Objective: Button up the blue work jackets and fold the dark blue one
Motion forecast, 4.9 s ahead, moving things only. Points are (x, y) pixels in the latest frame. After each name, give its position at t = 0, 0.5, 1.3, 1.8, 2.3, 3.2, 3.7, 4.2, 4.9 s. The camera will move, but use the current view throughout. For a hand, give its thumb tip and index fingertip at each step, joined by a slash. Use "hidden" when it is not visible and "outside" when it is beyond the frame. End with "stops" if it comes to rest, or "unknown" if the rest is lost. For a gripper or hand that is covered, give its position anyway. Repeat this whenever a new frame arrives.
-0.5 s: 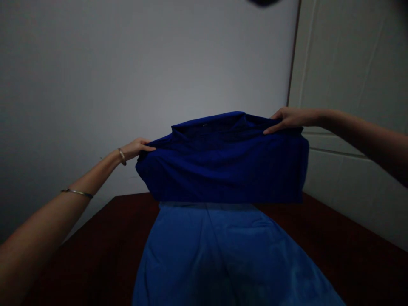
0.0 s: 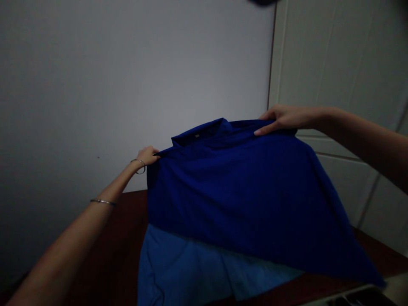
dark blue work jacket: (245, 200) (257, 211) (310, 211) (306, 213) (299, 223) (307, 224) (259, 191) stops
left hand: (159, 157)/(160, 156) (159, 140)/(163, 139) (216, 125)/(218, 122) (239, 138)/(242, 134) (259, 170)/(253, 162) (234, 172)/(234, 168) (217, 175)/(220, 169) (168, 192)/(169, 186) (156, 216)/(160, 205)
right hand: (256, 137)/(258, 139) (272, 127)/(268, 129) (366, 173)/(340, 168) (354, 189)/(346, 187) (357, 218)/(349, 207) (256, 199)/(256, 189) (255, 200)/(255, 192) (214, 191)/(213, 184) (193, 202)/(192, 193)

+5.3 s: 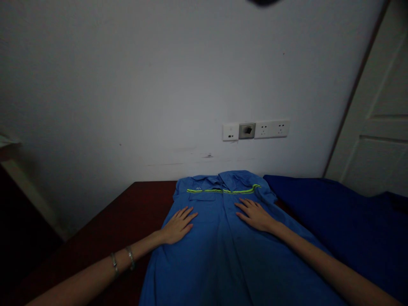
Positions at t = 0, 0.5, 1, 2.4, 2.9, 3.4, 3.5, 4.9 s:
light blue work jacket with neon stripe: (229, 248) (225, 240) (226, 241) (230, 243) (232, 242) (231, 241) (232, 241) (233, 249)
left hand: (192, 226)/(198, 215) (209, 187)/(206, 182) (209, 170)/(209, 171) (215, 185)/(219, 180) (224, 191)/(226, 186) (223, 188)/(224, 188) stops
right hand: (238, 213)/(235, 204) (227, 186)/(235, 182) (230, 176)/(231, 172) (228, 188)/(225, 184) (234, 186)/(231, 180) (234, 187)/(229, 181) stops

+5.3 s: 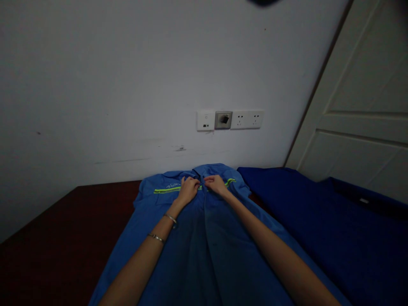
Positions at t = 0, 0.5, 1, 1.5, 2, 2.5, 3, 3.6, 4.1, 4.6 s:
left hand: (198, 185)/(201, 184) (198, 185)/(201, 185) (198, 186)/(201, 184) (197, 185)/(201, 184) (196, 185)/(198, 181) (195, 186)/(197, 180) (193, 182)/(193, 183) (202, 184)/(198, 191) stops

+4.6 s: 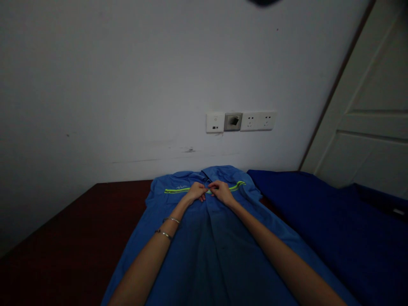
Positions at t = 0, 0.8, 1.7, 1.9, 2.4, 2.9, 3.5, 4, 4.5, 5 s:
left hand: (209, 190)/(206, 194) (207, 191)/(207, 195) (207, 189)/(209, 188) (207, 189)/(210, 189) (206, 189)/(210, 189) (207, 189)/(210, 190) (208, 187)/(210, 185) stops
right hand: (213, 190)/(208, 187) (211, 187)/(210, 187) (212, 187)/(211, 187) (213, 186)/(211, 185) (213, 188)/(206, 179) (213, 188)/(205, 180) (214, 185)/(209, 181) (214, 186)/(212, 183) (214, 186)/(214, 180) (214, 186)/(213, 180)

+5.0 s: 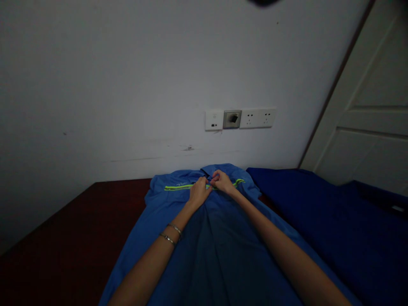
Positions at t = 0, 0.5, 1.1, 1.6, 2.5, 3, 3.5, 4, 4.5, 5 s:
left hand: (211, 186)/(208, 183) (210, 187)/(209, 185) (209, 186)/(209, 184) (208, 186)/(209, 184) (204, 183)/(207, 181) (187, 185)/(190, 185) (174, 200)/(179, 199) (170, 197)/(175, 196) (175, 201)/(181, 199) (180, 201)/(183, 200)
right hand: (213, 184)/(212, 178) (213, 183)/(214, 178) (211, 183)/(214, 179) (212, 184)/(213, 180) (216, 179)/(211, 177) (210, 183)/(204, 179) (187, 204)/(181, 200) (187, 199)/(183, 197) (188, 191)/(183, 188) unknown

